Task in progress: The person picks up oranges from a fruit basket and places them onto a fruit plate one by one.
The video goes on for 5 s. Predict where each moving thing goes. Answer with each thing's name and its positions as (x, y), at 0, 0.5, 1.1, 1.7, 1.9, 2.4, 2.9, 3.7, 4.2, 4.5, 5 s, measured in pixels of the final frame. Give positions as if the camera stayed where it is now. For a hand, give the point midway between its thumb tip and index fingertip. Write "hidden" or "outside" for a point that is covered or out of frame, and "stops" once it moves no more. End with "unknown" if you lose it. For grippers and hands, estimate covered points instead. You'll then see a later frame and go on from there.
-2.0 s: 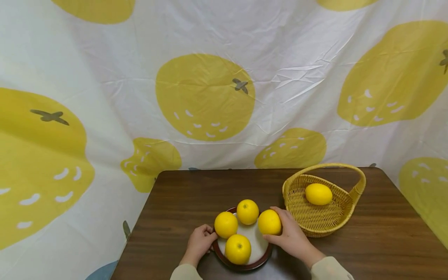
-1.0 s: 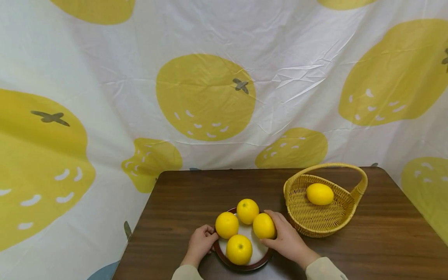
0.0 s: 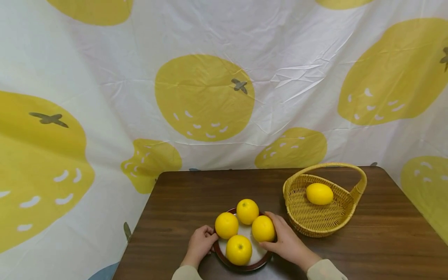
right hand: (256, 220) (257, 222) (260, 221) (261, 219) (262, 217) (266, 214) (272, 210) (276, 207) (287, 196) (289, 193) (293, 192)

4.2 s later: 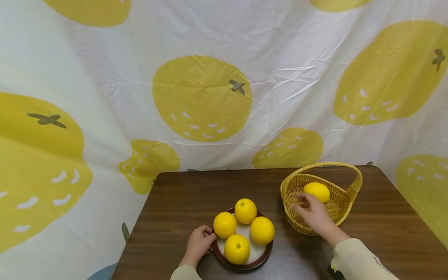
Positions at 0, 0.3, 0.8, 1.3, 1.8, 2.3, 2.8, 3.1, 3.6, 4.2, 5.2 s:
right hand: (285, 195) (287, 192) (290, 191) (290, 188) (291, 185) (293, 186) (298, 187) (299, 186) (300, 185) (300, 186) (303, 187)

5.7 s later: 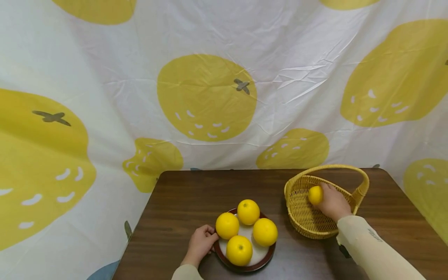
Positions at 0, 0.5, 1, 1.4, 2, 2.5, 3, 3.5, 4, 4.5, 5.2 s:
yellow-orange orange: (320, 196) (319, 196) (319, 195) (320, 193) (318, 194) (316, 195) (315, 197) (314, 196) (312, 197) (311, 198) (303, 201)
right hand: (307, 190) (306, 191) (306, 189) (307, 188) (305, 188) (304, 189) (302, 191) (301, 189) (299, 189) (298, 190) (291, 192)

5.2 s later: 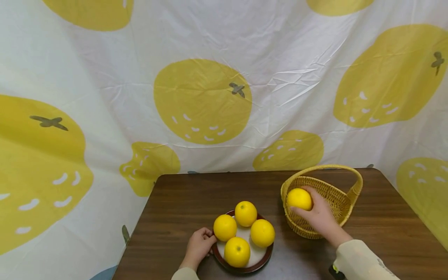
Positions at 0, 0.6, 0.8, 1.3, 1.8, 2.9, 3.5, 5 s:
yellow-orange orange: (300, 201) (297, 203) (296, 205) (286, 209) (278, 210) (258, 213) (250, 217) (242, 225)
right hand: (288, 192) (285, 196) (283, 197) (274, 201) (266, 201) (248, 204) (241, 208) (234, 216)

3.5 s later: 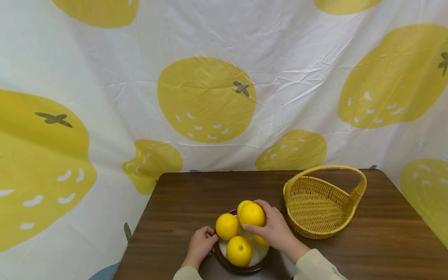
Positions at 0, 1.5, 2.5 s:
yellow-orange orange: (253, 216) (244, 224) (244, 224)
right hand: (243, 207) (236, 215) (236, 213)

